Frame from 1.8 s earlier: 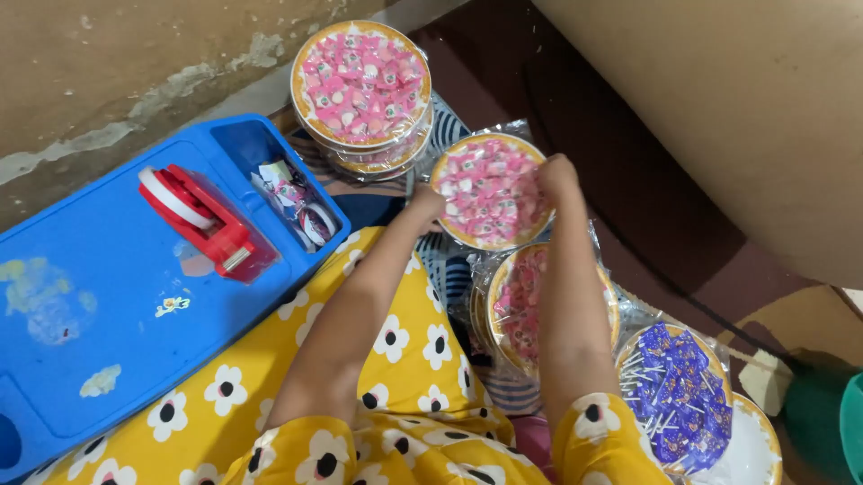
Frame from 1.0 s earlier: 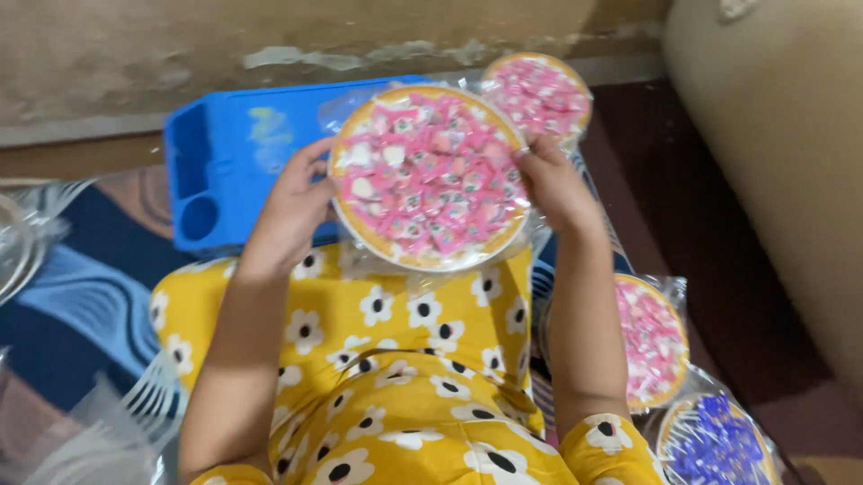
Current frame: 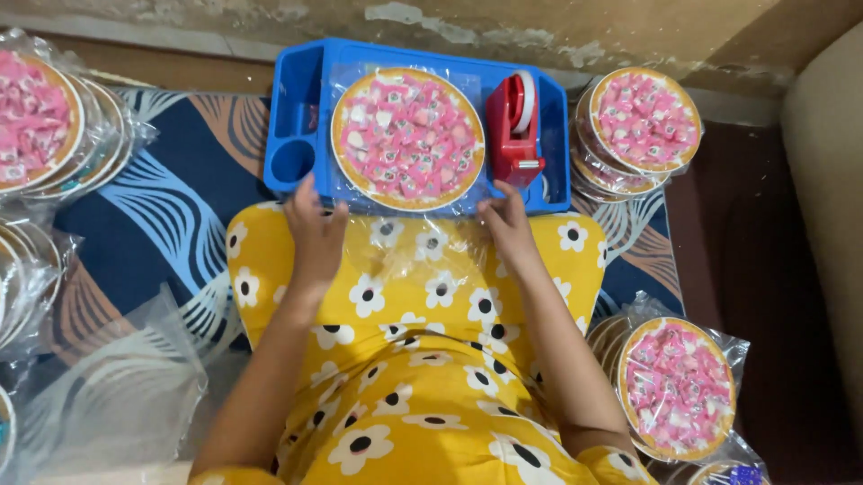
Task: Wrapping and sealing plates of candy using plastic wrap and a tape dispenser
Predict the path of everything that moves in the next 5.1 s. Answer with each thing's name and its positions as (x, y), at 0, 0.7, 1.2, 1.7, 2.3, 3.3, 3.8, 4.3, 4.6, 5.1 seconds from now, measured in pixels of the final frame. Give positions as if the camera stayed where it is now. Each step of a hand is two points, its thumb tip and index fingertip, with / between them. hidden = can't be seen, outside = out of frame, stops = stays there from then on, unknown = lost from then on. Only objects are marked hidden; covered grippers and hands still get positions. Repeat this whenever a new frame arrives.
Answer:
plate of pink candy in a clear plastic bag: (407, 139) (422, 126) (424, 134) (425, 136) (420, 115) (422, 105) (422, 108) (426, 116) stops
left hand: (353, 197)/(315, 165) (367, 270)/(374, 263) (367, 298)/(378, 291) (368, 313)/(379, 310) (339, 262)/(330, 241) (322, 223)/(313, 206) (343, 190)/(350, 178) (342, 195)/(340, 170) (456, 204)/(464, 176) (447, 209)/(458, 175)
right hand: (479, 206)/(493, 183) (483, 268)/(473, 259) (502, 274)/(497, 274) (388, 213)/(388, 163) (377, 182)/(381, 133) (460, 150)/(463, 130) (494, 187)/(495, 173) (489, 219)/(483, 207) (483, 233)/(471, 223) (480, 277)/(467, 268)

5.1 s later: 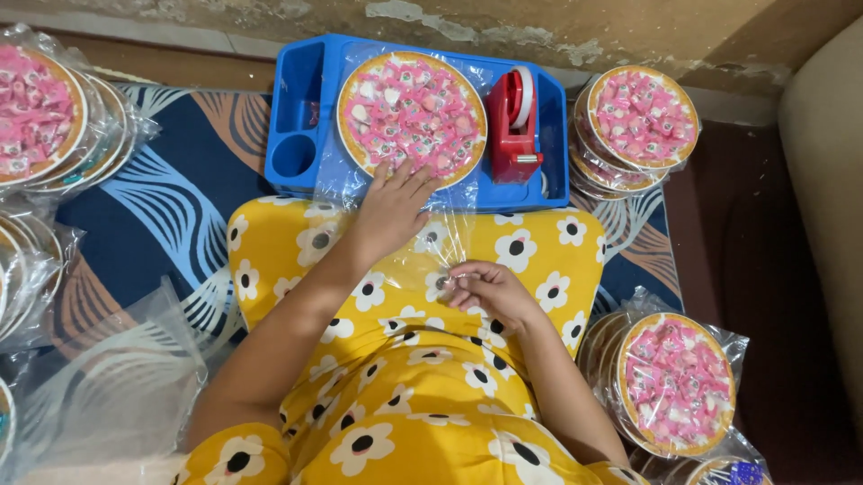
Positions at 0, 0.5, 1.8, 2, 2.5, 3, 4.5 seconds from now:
plate of pink candy in a clear plastic bag: (411, 121) (413, 124) (424, 137) (424, 137) (429, 159) (421, 122) (415, 138)
left hand: (430, 213)/(441, 180) (427, 220)/(438, 184) (314, 182)/(320, 154) (356, 195)/(347, 148) (375, 208)/(391, 194) (362, 44)/(372, 34) (357, 45)/(343, 5)
right hand: (464, 282)/(450, 273) (472, 288)/(465, 278) (494, 214)/(518, 176) (474, 204)/(499, 172) (501, 196)/(497, 193) (512, 62)/(503, 54) outside

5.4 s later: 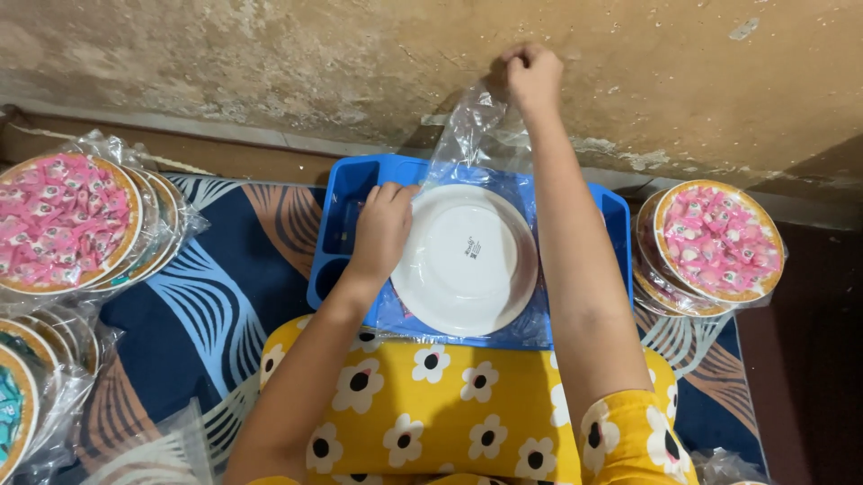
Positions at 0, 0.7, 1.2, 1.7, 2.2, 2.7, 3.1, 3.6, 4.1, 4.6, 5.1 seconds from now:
plate of pink candy in a clear plastic bag: (464, 260) (462, 261) (467, 262) (464, 260) (469, 265) (466, 262) (466, 262) (458, 269) (453, 270) stops
left hand: (408, 210)/(421, 186) (414, 217)/(427, 188) (431, 209)/(434, 186) (477, 177)/(476, 165) (503, 159)/(504, 160) (483, 139)/(489, 139) (463, 135)/(461, 134) (454, 150)/(435, 125) (487, 103)/(447, 129) (450, 119)/(449, 124) (455, 134)/(441, 127)
right hand: (518, 64)/(506, 59) (467, 103)/(471, 119) (508, 87)/(501, 93) (530, 145)/(545, 153) (521, 161)/(527, 145) (505, 196)/(520, 172) (506, 201)/(516, 189) (488, 210)/(490, 201) (483, 209)/(484, 203) (483, 211)/(487, 205) (480, 215)/(479, 210)

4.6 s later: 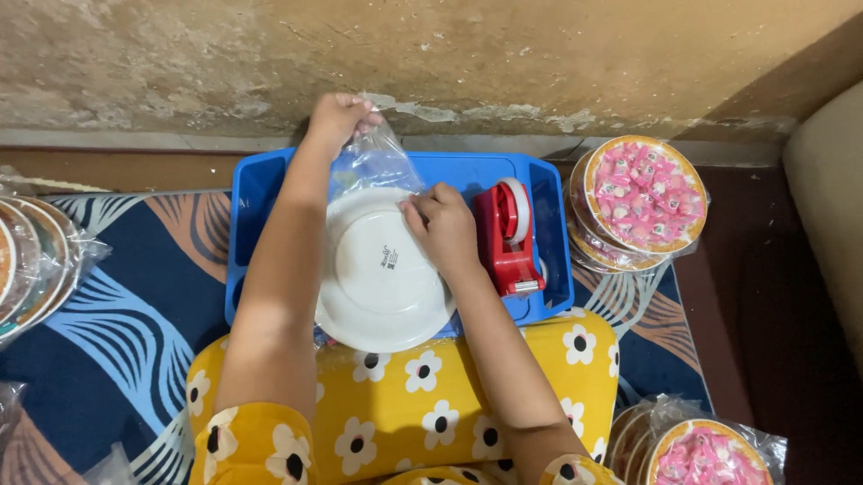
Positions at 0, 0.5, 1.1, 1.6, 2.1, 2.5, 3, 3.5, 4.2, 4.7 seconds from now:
left hand: (369, 106)/(370, 110) (376, 121)/(362, 115) (377, 117)/(367, 104) (369, 126)/(364, 100) (362, 127)/(363, 101) (361, 128)/(358, 93) (365, 133)/(346, 135) (375, 148)/(370, 139) (379, 133)/(373, 113) (376, 136)/(379, 128)
right hand: (406, 206)/(411, 199) (405, 210)/(404, 204) (389, 132)/(401, 116) (391, 132)/(393, 126) (383, 148)/(383, 130) (389, 135)/(384, 116) (392, 142)/(380, 105) (391, 125)/(381, 108) (390, 134)/(399, 106) (399, 133)/(387, 124)

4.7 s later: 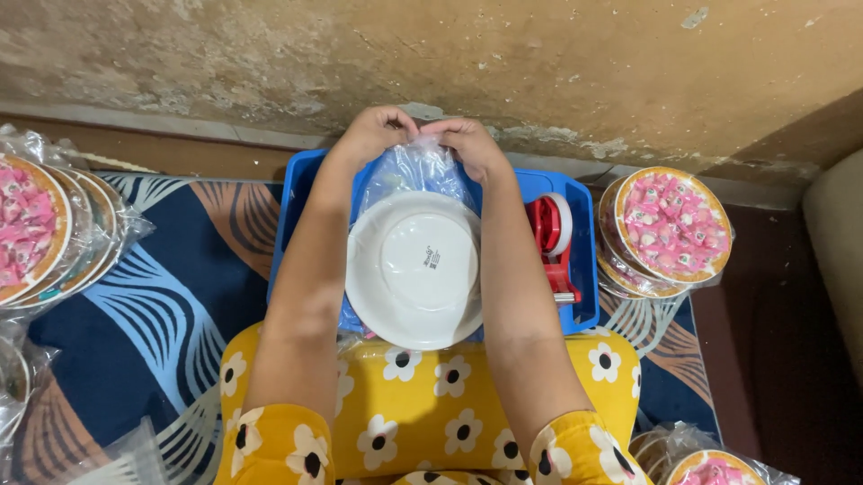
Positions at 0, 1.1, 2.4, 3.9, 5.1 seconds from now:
left hand: (413, 140)/(416, 132) (412, 150)/(411, 136) (417, 154)/(409, 131) (402, 156)/(396, 160) (400, 199)/(399, 176)
right hand: (434, 139)/(424, 129) (427, 153)/(426, 130) (435, 150)/(436, 138) (430, 168)/(430, 159) (429, 146)/(426, 143)

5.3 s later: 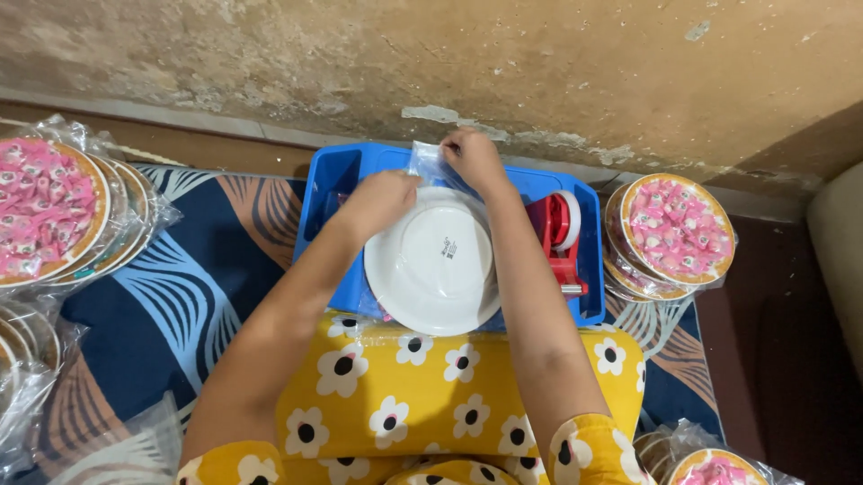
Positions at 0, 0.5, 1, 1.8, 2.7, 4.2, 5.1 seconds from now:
left hand: (413, 189)/(422, 185) (422, 171)/(429, 130) (425, 157)/(430, 149) (426, 169)/(419, 169) (427, 162)/(425, 158) (418, 152)/(423, 139) (413, 179)/(419, 169)
right hand: (447, 150)/(443, 147) (450, 153)/(446, 149) (449, 153)/(445, 149) (448, 176)/(448, 169) (457, 171)/(456, 164) (469, 159)/(470, 141) (452, 154)/(452, 148)

